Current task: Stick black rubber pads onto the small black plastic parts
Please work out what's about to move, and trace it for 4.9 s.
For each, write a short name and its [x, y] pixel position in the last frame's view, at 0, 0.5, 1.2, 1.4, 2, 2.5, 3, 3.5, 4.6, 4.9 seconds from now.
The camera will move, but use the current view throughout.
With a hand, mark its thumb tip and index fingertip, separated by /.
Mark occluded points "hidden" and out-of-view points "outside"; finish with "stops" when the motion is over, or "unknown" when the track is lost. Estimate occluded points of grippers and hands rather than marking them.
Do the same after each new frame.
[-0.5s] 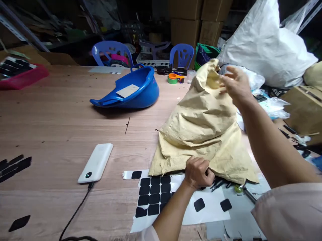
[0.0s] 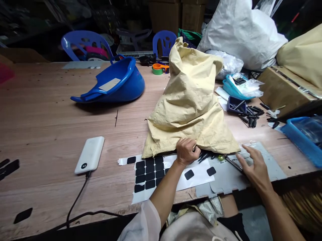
yellow woven sack: [190, 104] [191, 107] [196, 103] [197, 100] [194, 106] stops
small mallet with yellow tip: [234, 165] [232, 164] [228, 162] [227, 160] [228, 160] [229, 160] [229, 159] [230, 159] [232, 160] [232, 166]
left hand: [194, 146]/[194, 149] [170, 156]/[166, 138] [152, 131]/[158, 133] [150, 128]/[155, 128] [168, 147]/[163, 140] [190, 169]/[189, 168] [194, 171]/[194, 166] [194, 172]/[195, 166] [194, 173]/[195, 167] [197, 176]/[195, 169]
right hand: [237, 154]/[240, 145] [229, 161]/[230, 155] [227, 161]/[227, 155] [227, 161]/[227, 155] [227, 161]/[227, 155] [228, 160]/[228, 153] [229, 159]/[229, 153] [229, 159]/[229, 152] [230, 161]/[231, 155] [233, 167]/[234, 166]

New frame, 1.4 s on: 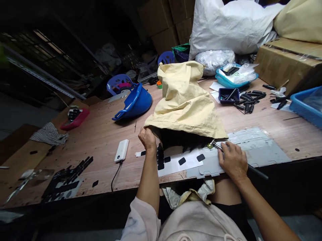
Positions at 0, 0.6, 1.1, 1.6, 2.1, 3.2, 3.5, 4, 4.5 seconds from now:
small mallet with yellow tip: [221, 149] [222, 148] [223, 148] [224, 147] [224, 147] [227, 148] [227, 153] [213, 169] [198, 175]
left hand: [148, 128]/[152, 128] [168, 142]/[165, 137] [188, 159]/[186, 158] [191, 161]/[192, 157] [191, 161]/[192, 157] [191, 162]/[192, 157] [194, 165]/[192, 159] [193, 165]/[193, 160] [195, 165]/[193, 162]
right hand: [221, 149]/[222, 144] [221, 149]/[222, 144] [222, 148]/[224, 142] [223, 147]/[225, 142] [223, 148]/[225, 141] [225, 149]/[228, 144] [227, 154]/[231, 154] [211, 178]/[213, 164] [203, 184]/[196, 169]

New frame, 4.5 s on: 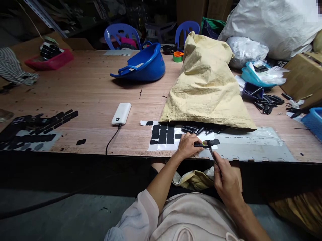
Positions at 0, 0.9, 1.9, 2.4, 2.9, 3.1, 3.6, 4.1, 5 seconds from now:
small mallet with yellow tip: [214, 157] [218, 156] [233, 146] [233, 145] [233, 147] [233, 146] [238, 151] [221, 156] [248, 151]
small black plastic part: hidden hidden hidden hidden [182, 135] [205, 145] [207, 145] [208, 145] [210, 146]
left hand: [202, 149]/[201, 145] [202, 149]/[201, 146] [193, 171]/[192, 170] [190, 141]/[192, 138] [184, 137]/[183, 135] [203, 148]/[201, 143] [208, 148]/[206, 145] stops
right hand: [216, 166]/[212, 151] [221, 164]/[218, 151] [234, 155]/[233, 144] [234, 156]/[234, 143] [234, 156]/[233, 144] [234, 156]/[233, 143] [240, 157]/[237, 151] [223, 169]/[220, 155] [249, 157]/[250, 149]

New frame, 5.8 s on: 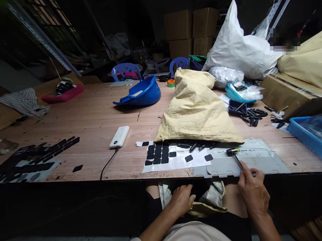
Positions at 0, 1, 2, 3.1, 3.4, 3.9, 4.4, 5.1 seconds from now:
small mallet with yellow tip: [240, 164] [244, 165] [215, 171] [239, 164] [239, 164] [238, 163] [237, 169] [209, 176]
small black plastic part: [193, 147] [200, 161] [201, 161] [201, 189] hidden hidden hidden hidden
small black plastic part: [184, 146] [184, 146] [184, 146] [184, 146] [184, 146] [183, 149] [198, 160] [196, 161]
left hand: [194, 195]/[194, 191] [200, 164]/[199, 161] [202, 164]/[201, 161] [198, 192]/[198, 191] [199, 200]/[198, 189] [184, 152]/[183, 149] [200, 165]/[198, 159] [200, 162]/[200, 159]
right hand: [241, 170]/[241, 161] [246, 172]/[246, 165] [217, 186]/[213, 171] [242, 172]/[240, 164] [242, 173]/[240, 164] [241, 173]/[240, 164] [235, 182]/[239, 170] [214, 193]/[211, 174]

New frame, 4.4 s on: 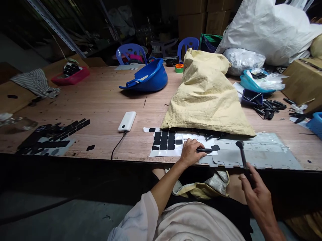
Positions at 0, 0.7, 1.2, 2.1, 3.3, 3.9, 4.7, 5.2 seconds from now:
small mallet with yellow tip: [244, 161] [214, 165] [228, 162] [242, 159] [242, 159] [238, 157] [220, 163] [250, 160]
small black plastic part: [204, 150] [203, 150] [204, 150] [199, 176] hidden hidden hidden hidden
small black plastic part: hidden hidden hidden [209, 138] [205, 147] [204, 148] stops
left hand: [206, 154]/[204, 149] [205, 152]/[205, 149] [205, 153]/[205, 149] [199, 178]/[200, 180] [204, 150]/[204, 148] [205, 152]/[204, 148] stops
right hand: [240, 174]/[246, 163] [218, 181]/[216, 164] [228, 178]/[229, 162] [241, 173]/[243, 160] [240, 173]/[242, 159] [234, 178]/[238, 162] [223, 181]/[222, 165] [248, 174]/[251, 162]

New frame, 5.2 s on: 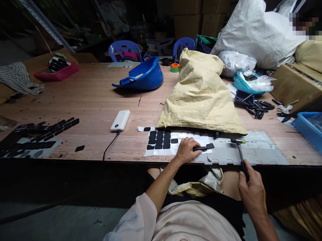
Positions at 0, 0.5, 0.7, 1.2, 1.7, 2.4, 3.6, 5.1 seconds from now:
small mallet with yellow tip: [242, 157] [241, 156] [241, 156] [241, 156] [241, 156] [224, 158] [222, 159] [242, 156]
small black plastic part: [200, 149] [200, 175] hidden hidden hidden hidden hidden hidden
small black plastic part: hidden hidden hidden [215, 134] [203, 145] [201, 148] [200, 148] hidden
left hand: [201, 151]/[200, 148] [200, 177]/[200, 175] [191, 180]/[188, 181] [221, 136]/[213, 137] [201, 148]/[199, 148] [201, 150]/[200, 147] [200, 150]/[202, 147] [174, 129]/[172, 128]
right hand: [240, 171]/[243, 159] [241, 170]/[242, 158] [240, 170]/[242, 158] [240, 169]/[241, 158] [240, 170]/[242, 158] [225, 178]/[226, 163] [222, 177]/[223, 163] [236, 170]/[242, 160]

